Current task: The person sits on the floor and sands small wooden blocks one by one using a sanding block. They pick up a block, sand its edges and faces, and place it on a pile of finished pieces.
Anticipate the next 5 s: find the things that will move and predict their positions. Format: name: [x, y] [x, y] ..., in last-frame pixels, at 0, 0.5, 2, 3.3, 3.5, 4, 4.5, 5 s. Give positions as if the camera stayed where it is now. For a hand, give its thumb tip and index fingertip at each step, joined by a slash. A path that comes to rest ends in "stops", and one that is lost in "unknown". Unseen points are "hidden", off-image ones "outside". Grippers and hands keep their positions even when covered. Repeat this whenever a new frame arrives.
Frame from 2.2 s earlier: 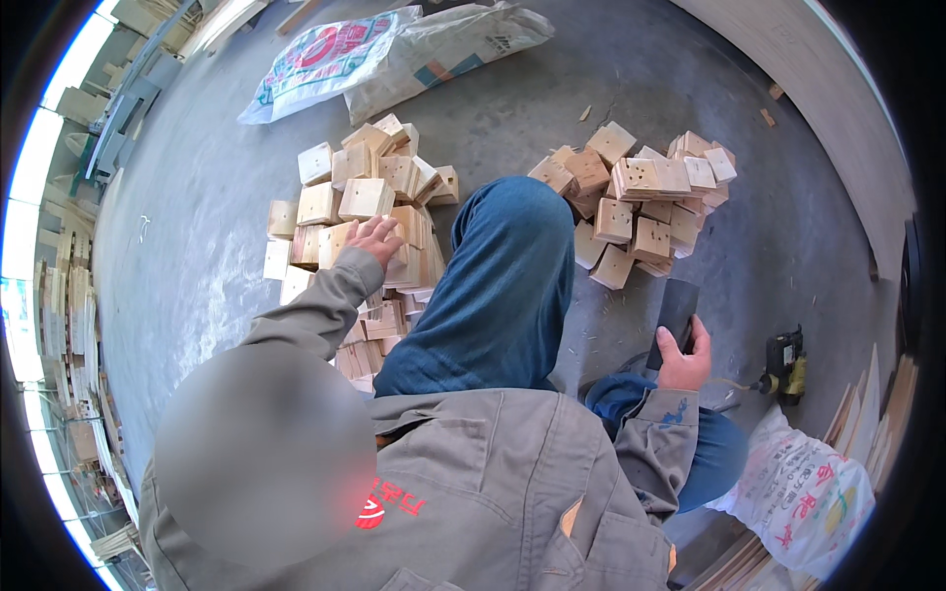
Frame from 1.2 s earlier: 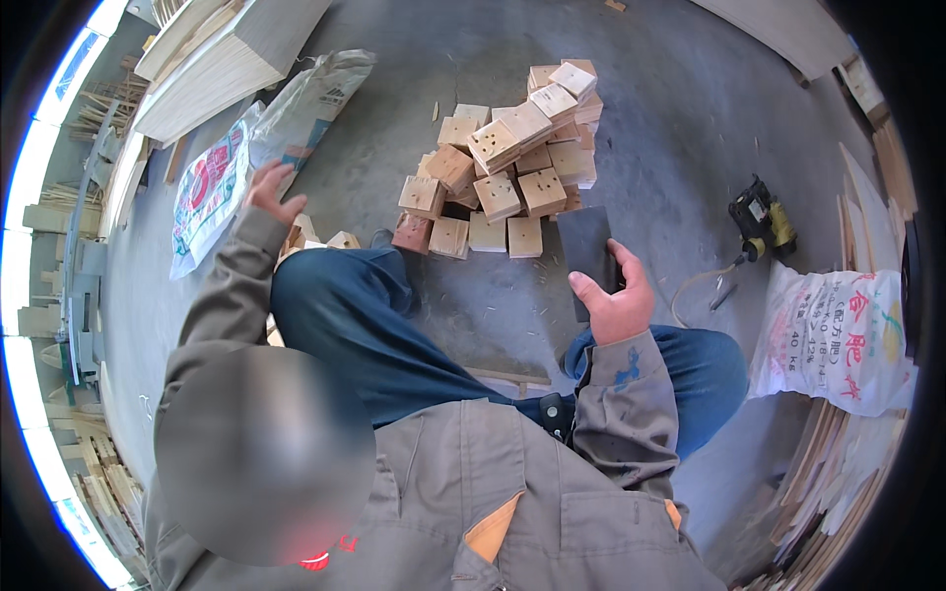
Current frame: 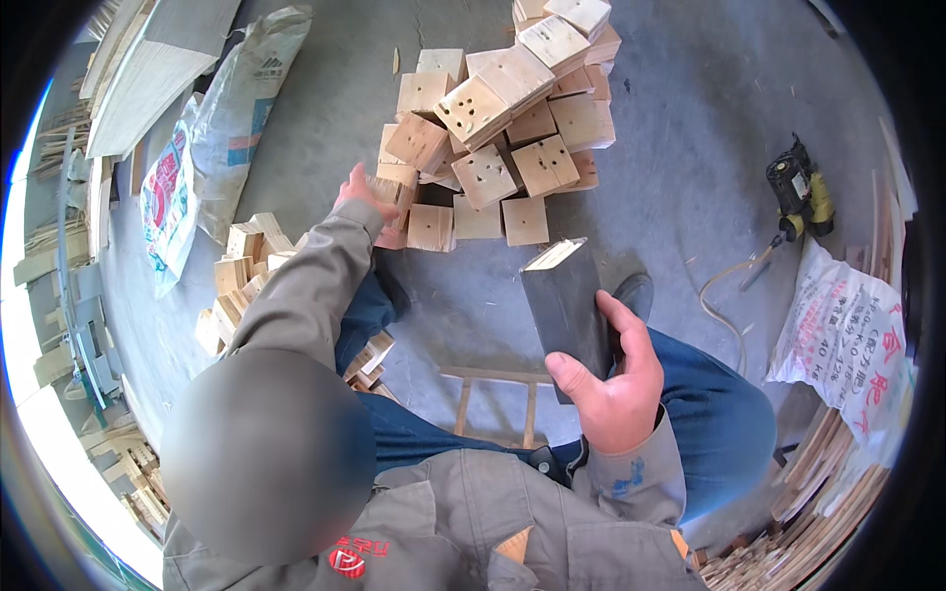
black sanding block: [568, 313] [555, 323] [551, 324] [594, 319] [546, 357] [582, 309] [554, 300] [494, 344]
layered plywood block: [390, 197] [434, 248] [481, 351] [443, 288] [445, 287] [423, 283] [426, 302] [422, 309]
left hand: [393, 211]/[356, 166] [416, 264]/[399, 214] [483, 378]/[461, 318] [416, 301]/[420, 271] [408, 292]/[436, 282] [374, 299]/[437, 274] [375, 321]/[434, 282] [381, 321]/[439, 293]
right hand: [554, 363]/[602, 302] [542, 357]/[592, 294] [549, 365]/[576, 310] [572, 355]/[621, 303] [529, 391]/[598, 347] [558, 344]/[609, 292] [536, 340]/[580, 288] [502, 376]/[524, 341]

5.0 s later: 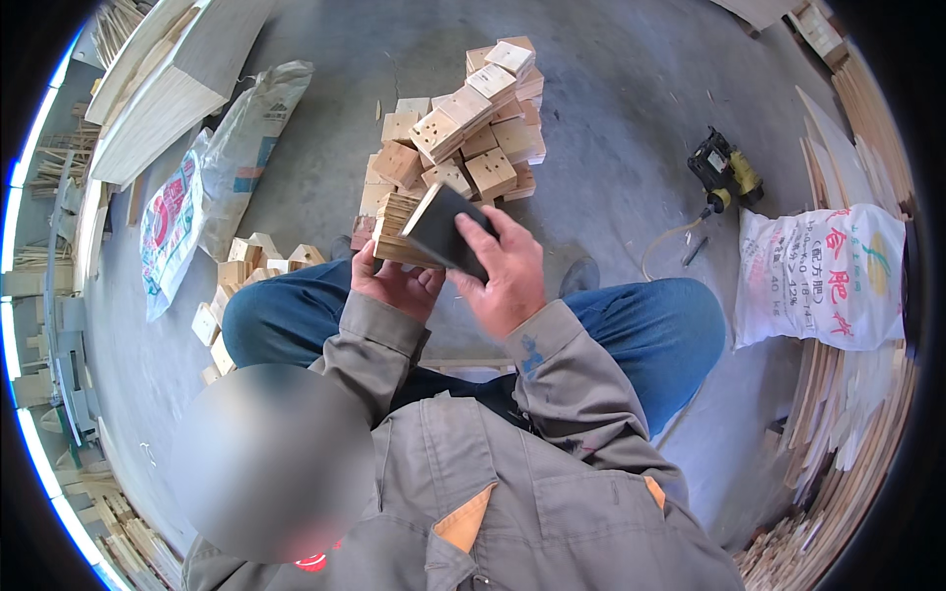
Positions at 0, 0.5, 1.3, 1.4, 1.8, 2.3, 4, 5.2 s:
black sanding block: [451, 233] [493, 210] [505, 212] [496, 211] [499, 215] [484, 219] [478, 226] [473, 228]
layered plywood block: [402, 230] [420, 240] [390, 226] [391, 223] [397, 226] [405, 228] [424, 223] [416, 229]
right hand: [461, 274]/[469, 217] [489, 254]/[508, 201] [506, 255]/[518, 203] [494, 258]/[510, 205] [499, 257]/[508, 206] [487, 264]/[491, 212] [474, 262]/[494, 208] [477, 275]/[489, 216]

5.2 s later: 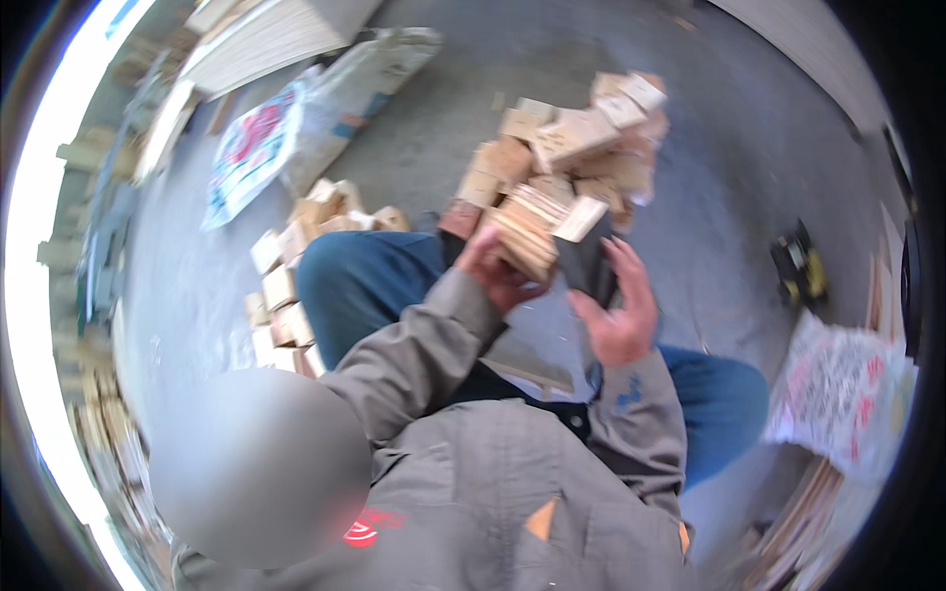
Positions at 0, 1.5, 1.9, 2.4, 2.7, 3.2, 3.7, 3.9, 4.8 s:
black sanding block: [585, 251] [604, 271] [611, 278] [611, 288] [620, 294] [615, 299] stops
layered plywood block: [523, 232] [302, 378] [369, 419] [407, 412] [438, 383] [439, 359] [443, 366] [437, 366] [437, 370]
left hand: [485, 226]/[525, 225] [281, 395]/[282, 377] [360, 421]/[355, 418] [400, 412]/[400, 418] [423, 378]/[435, 386] [432, 368]/[437, 374] [450, 375]/[456, 378] [458, 368]/[468, 369] [446, 391]/[444, 395]
right hand: [574, 296]/[604, 244] [600, 288]/[620, 250] [605, 297]/[625, 257] [605, 306]/[624, 267] [612, 313]/[633, 275] [604, 316]/[625, 279] stops

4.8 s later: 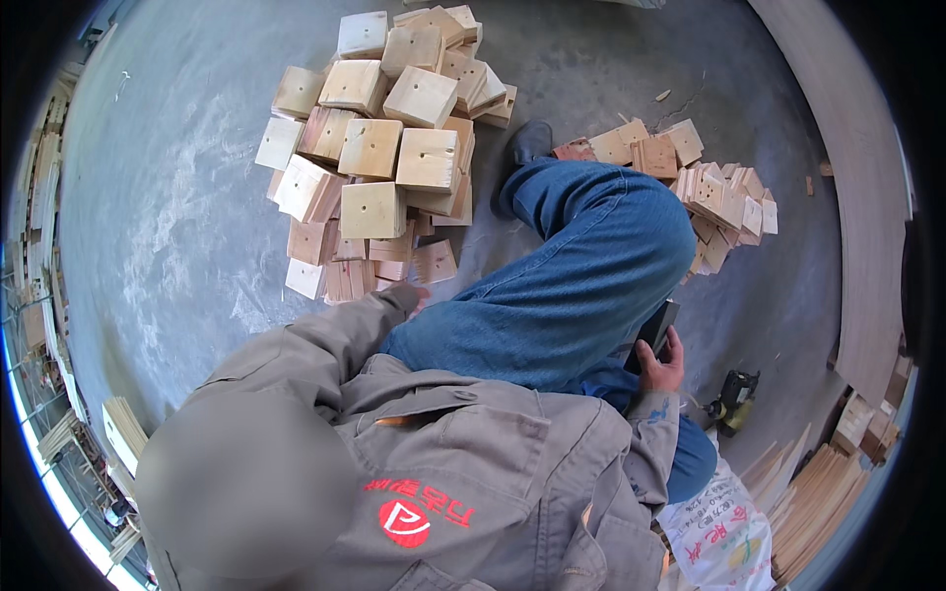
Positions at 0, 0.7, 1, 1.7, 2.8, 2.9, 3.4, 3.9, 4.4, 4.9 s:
black sanding block: [652, 334] [650, 337] [648, 338] [649, 332] [696, 347] [698, 350] [699, 338] [703, 338] [707, 347] [709, 372]
plywood block with several holes: [708, 197] [708, 197] [708, 197] [708, 197] [708, 197] [708, 197] [708, 197] [701, 192] [720, 246] [659, 304]
left hand: [434, 292]/[423, 290] [459, 282]/[459, 280] [448, 279]/[454, 275] [439, 294]/[441, 294] [633, 47]/[629, 23] [698, 89]/[693, 42] [661, 192]/[676, 131] [668, 198]/[679, 152] [684, 242]/[708, 199] [620, 299]/[649, 256]
right hand: [641, 343]/[668, 326] [638, 346]/[664, 329] [635, 347]/[662, 329] [636, 342]/[663, 323] [689, 350]/[705, 346] [693, 351]/[705, 347] [694, 348]/[703, 343] [700, 349]/[703, 345] [702, 355]/[712, 350] [704, 374]/[716, 372]

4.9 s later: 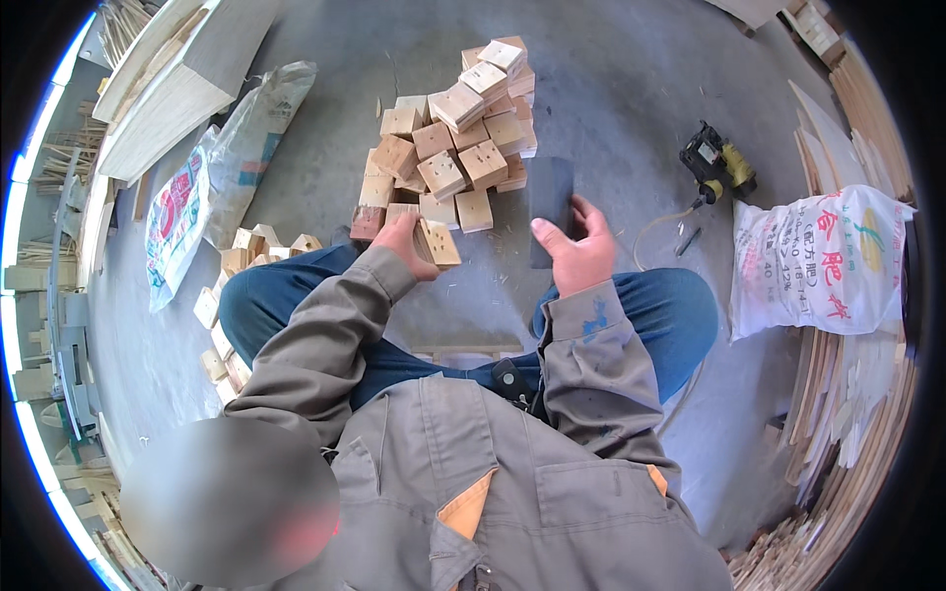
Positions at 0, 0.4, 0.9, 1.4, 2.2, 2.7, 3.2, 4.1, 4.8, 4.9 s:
black sanding block: [550, 211] [446, 237] [450, 238] [480, 220] [488, 232] [460, 223] [446, 227] [500, 208] [458, 210] [447, 219]
plywood block with several holes: [433, 244] [422, 256] [419, 255] [425, 247] [421, 243] [412, 246] [403, 239] [413, 226] stops
left hand: [434, 271]/[419, 222] [446, 278]/[421, 221] [437, 284]/[408, 225] [397, 237]/[414, 228] [397, 236]/[426, 218] [381, 231]/[420, 222] [369, 227]/[413, 214] [367, 223]/[414, 209] [394, 225]/[414, 210] [389, 223]/[410, 209]
right hand: [538, 221]/[567, 198] [454, 267]/[470, 217] [458, 257]/[479, 211] [478, 228]/[498, 200] [482, 236]/[506, 206] [459, 237]/[477, 203] [449, 243]/[467, 202] [495, 214]/[516, 194] [456, 247]/[468, 199] [453, 260]/[453, 210]

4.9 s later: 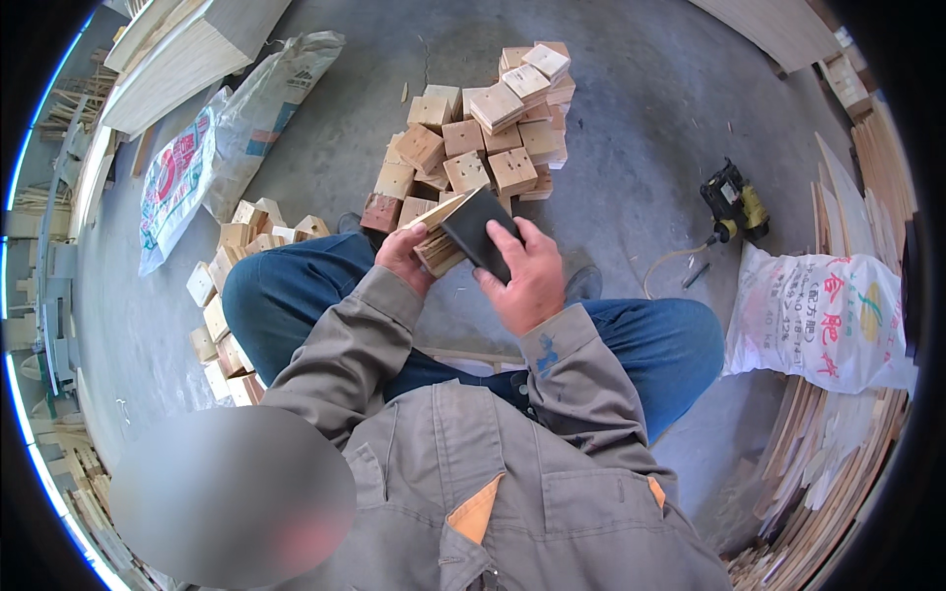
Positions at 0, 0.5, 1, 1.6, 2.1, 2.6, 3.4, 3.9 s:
black sanding block: [483, 233] [513, 227] [498, 243] [505, 242] [510, 236] [512, 242] [523, 238] [519, 238]
plywood block with several holes: [442, 238] [441, 228] [431, 219] [452, 242] [459, 244] [446, 233] [442, 240] [429, 239]
left hand: [417, 226]/[439, 212] [409, 217]/[427, 206] [391, 212]/[416, 201] [404, 218]/[449, 216] [415, 217]/[448, 216] [406, 225]/[441, 210] [394, 230]/[454, 200] [379, 229]/[432, 195]
right hand: [482, 276]/[493, 225] [505, 263]/[530, 212] [502, 278]/[515, 228] [509, 251]/[510, 218] [512, 245]/[514, 216] [506, 246]/[524, 224] [516, 246]/[545, 221] [511, 244]/[538, 221]

